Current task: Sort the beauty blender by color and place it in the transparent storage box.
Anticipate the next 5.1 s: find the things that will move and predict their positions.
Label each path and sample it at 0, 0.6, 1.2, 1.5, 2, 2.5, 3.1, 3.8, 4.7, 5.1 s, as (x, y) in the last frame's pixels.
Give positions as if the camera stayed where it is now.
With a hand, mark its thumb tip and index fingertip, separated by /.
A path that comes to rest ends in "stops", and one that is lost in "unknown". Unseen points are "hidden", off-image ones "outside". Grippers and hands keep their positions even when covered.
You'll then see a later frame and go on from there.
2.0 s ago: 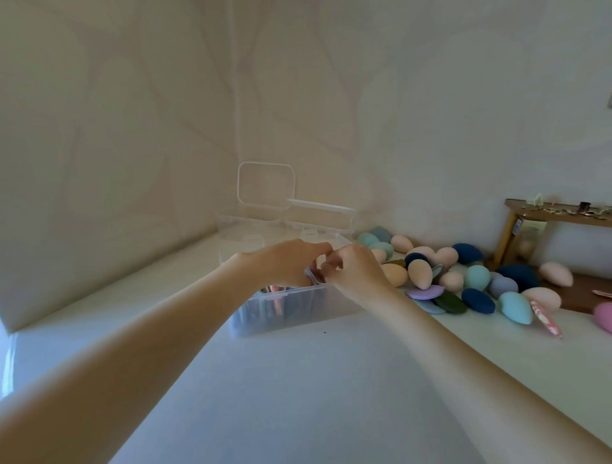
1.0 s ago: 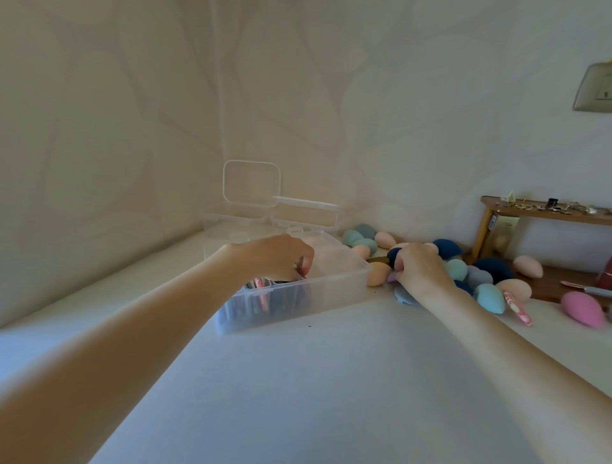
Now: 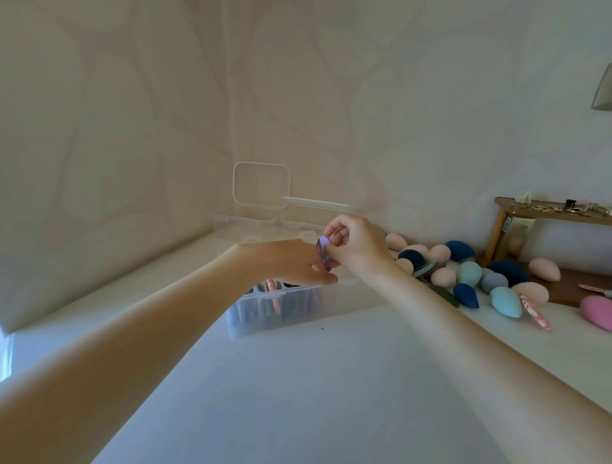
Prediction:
lavender flat puff: (324, 253) (324, 274) (324, 278) (322, 276) (327, 275) stops
light blue flat puff: (420, 300) (420, 300) (420, 300) (420, 300) (420, 300) (416, 300) (360, 237) (339, 275) hidden hidden
dark green flat puff: (445, 295) (445, 295) (445, 295) (445, 295) (445, 295) (445, 295) (445, 295) hidden (373, 243) (346, 267)
left hand: (337, 272)/(327, 281) (318, 263)/(320, 267) (324, 271)/(319, 256) (327, 298)/(322, 268) (335, 287)/(342, 266) (326, 286)/(339, 273) (307, 260)/(329, 272) (328, 290)/(342, 265) (330, 294)/(344, 276) (327, 292)/(339, 277)
right hand: (328, 244)/(325, 239) (315, 263)/(314, 256) (326, 269)/(317, 272) (329, 264)/(330, 273) (407, 255)/(403, 259) (415, 297)/(405, 287) (362, 232)/(366, 224) (340, 262)/(332, 278) (368, 237)/(373, 224) (342, 256)/(340, 255)

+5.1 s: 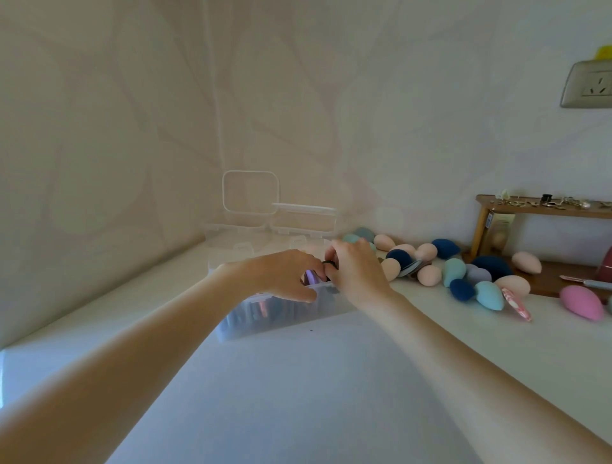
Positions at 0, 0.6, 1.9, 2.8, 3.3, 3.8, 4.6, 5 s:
grey-blue flat puff: (409, 269) (409, 269) (403, 265) (331, 273) stops
mauve flat puff: hidden hidden hidden (416, 276) hidden hidden (404, 266) (360, 242)
left hand: (314, 294)/(326, 280) (299, 274)/(308, 281) (320, 283)/(333, 264) (314, 289)/(327, 261) (324, 271)/(342, 259) (323, 266)/(341, 268) (330, 248)/(348, 252) (322, 261)/(343, 257)
right hand: (328, 259)/(326, 258) (325, 261)/(324, 260) (404, 252)/(410, 255) (331, 261)/(333, 271) (391, 255)/(388, 260) (377, 275)/(387, 270) (401, 259)/(408, 266) (361, 225)/(362, 216)

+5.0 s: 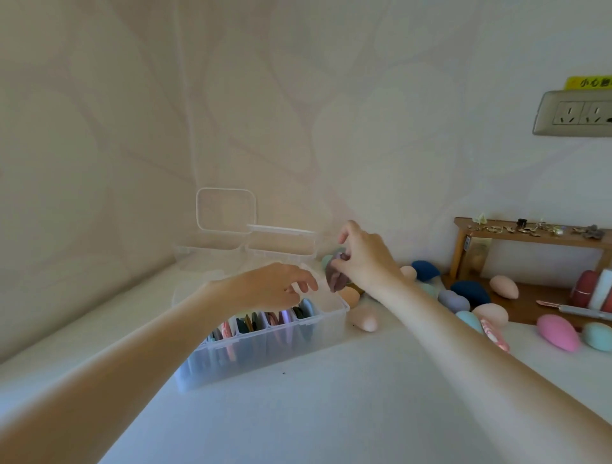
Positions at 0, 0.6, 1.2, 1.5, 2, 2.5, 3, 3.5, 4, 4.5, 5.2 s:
mauve flat puff: (336, 275) (317, 294) (317, 298) (317, 300) stops
olive brown flat puff: (356, 288) (356, 288) (356, 288) (352, 286) (334, 273) (320, 300) stops
pink and white patterned puff: (494, 335) (494, 335) (494, 335) (494, 335) (494, 335) (494, 335) (494, 335) (483, 322) (470, 309) (346, 280) (338, 271)
left hand: (295, 295)/(319, 289) (308, 295)/(321, 286) (309, 292)/(324, 304) (295, 294)/(312, 306) (310, 294)/(325, 277) (310, 296)/(322, 286) (314, 295)/(323, 293) (374, 286)/(393, 277) (402, 303)/(421, 301) (301, 284)/(327, 282) (308, 290)/(335, 288)
right hand: (337, 256)/(338, 245) (320, 295)/(315, 295) (361, 270)/(357, 274) (355, 280)/(355, 281) (332, 265)/(334, 257) (312, 294)/(314, 293) (315, 293)/(310, 302) (431, 295)/(430, 289) (482, 319)/(473, 296) (345, 276)/(360, 264) (339, 271)/(349, 266)

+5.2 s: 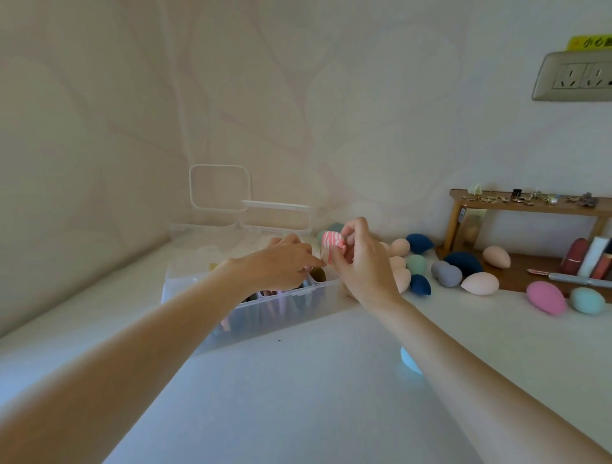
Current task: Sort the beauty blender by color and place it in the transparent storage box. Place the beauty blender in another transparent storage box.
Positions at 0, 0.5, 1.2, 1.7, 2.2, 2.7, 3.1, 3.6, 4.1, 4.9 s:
clear compartment box with yellow handle: (256, 311) (256, 311) (256, 311) (256, 311) (256, 311) (256, 311) (247, 301) (228, 309) (218, 312) (162, 269)
pink and white patterned puff: (333, 243) (336, 247) (319, 269) (321, 269) (323, 270) (325, 270) (325, 270) hidden hidden hidden
light blue egg sponge: (411, 360) (411, 360) (411, 360) (411, 360) (389, 282) (397, 302) stops
left hand: (303, 261)/(330, 260) (303, 265)/(325, 264) (291, 261)/(315, 267) (333, 281)/(358, 278) (313, 268)/(334, 270) (215, 241)/(219, 223) (169, 243)/(174, 248) (225, 276)/(219, 291) (196, 322)/(205, 287) (134, 274)/(135, 254)
right hand: (332, 241)/(342, 237) (332, 246)/(346, 243) (315, 258)/(322, 264) (374, 319)/(389, 309) (386, 276)/(381, 268) (344, 240)/(341, 235) (296, 232)/(311, 235) (276, 263)/(279, 271) (271, 295)/(258, 273) (216, 254)/(205, 245)

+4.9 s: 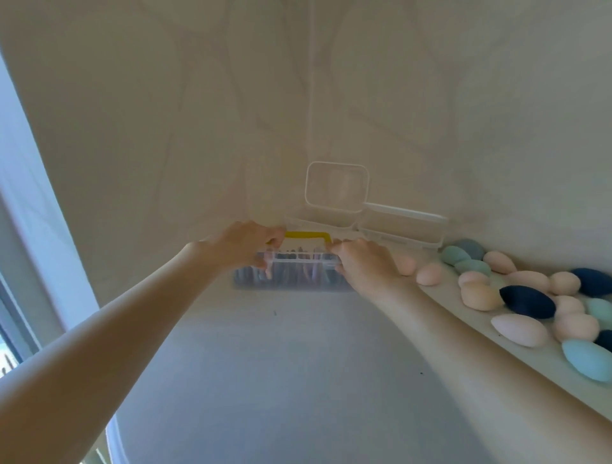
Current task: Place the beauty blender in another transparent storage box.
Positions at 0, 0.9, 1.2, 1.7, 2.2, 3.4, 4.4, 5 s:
clear compartment box with yellow handle: (296, 265) (300, 251) (294, 252) stops
clear box with white-rimmed lid: (402, 232) (400, 229) (402, 231) (436, 201) (408, 277) (431, 323) stops
pink egg sponge: (404, 264) (404, 264) (404, 264) (404, 264) hidden hidden (414, 277) (389, 287)
left hand: (265, 264)/(269, 245) (323, 248)/(327, 228) (359, 252)/(370, 236) (385, 229)/(392, 224) (418, 279)/(405, 212) (373, 314)/(373, 248) (369, 271)/(382, 250) (384, 299)/(391, 268)
right hand: (343, 257)/(330, 245) (401, 238)/(394, 238) (418, 259)/(414, 240) (471, 208)/(455, 213) (443, 307)/(439, 306) (424, 274)/(422, 278) (414, 274)/(408, 270) (399, 292)/(399, 276)

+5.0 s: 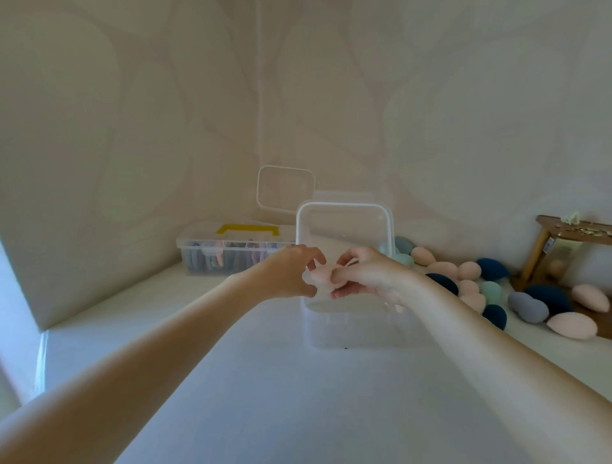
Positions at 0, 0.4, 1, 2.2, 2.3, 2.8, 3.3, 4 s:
pink egg sponge: (322, 276) (312, 292) (313, 296) (318, 298) (317, 297) (317, 302) stops
pale pink egg sponge: (430, 301) (430, 301) (430, 301) (430, 301) (430, 301) (430, 301) (426, 291) (363, 296)
left hand: (318, 288)/(325, 261) (320, 287)/(326, 271) (315, 287)/(316, 266) (325, 285)/(328, 271) (324, 281)/(326, 272) (338, 280)/(348, 274) (332, 279)/(345, 274) (330, 276)/(349, 267)
right hand: (329, 280)/(331, 267) (319, 296)/(324, 302) (360, 250)/(351, 261) (339, 293)/(341, 285) (339, 290)/(340, 287) (336, 289)/(352, 291) (429, 275)/(431, 282) (365, 281)/(364, 281)

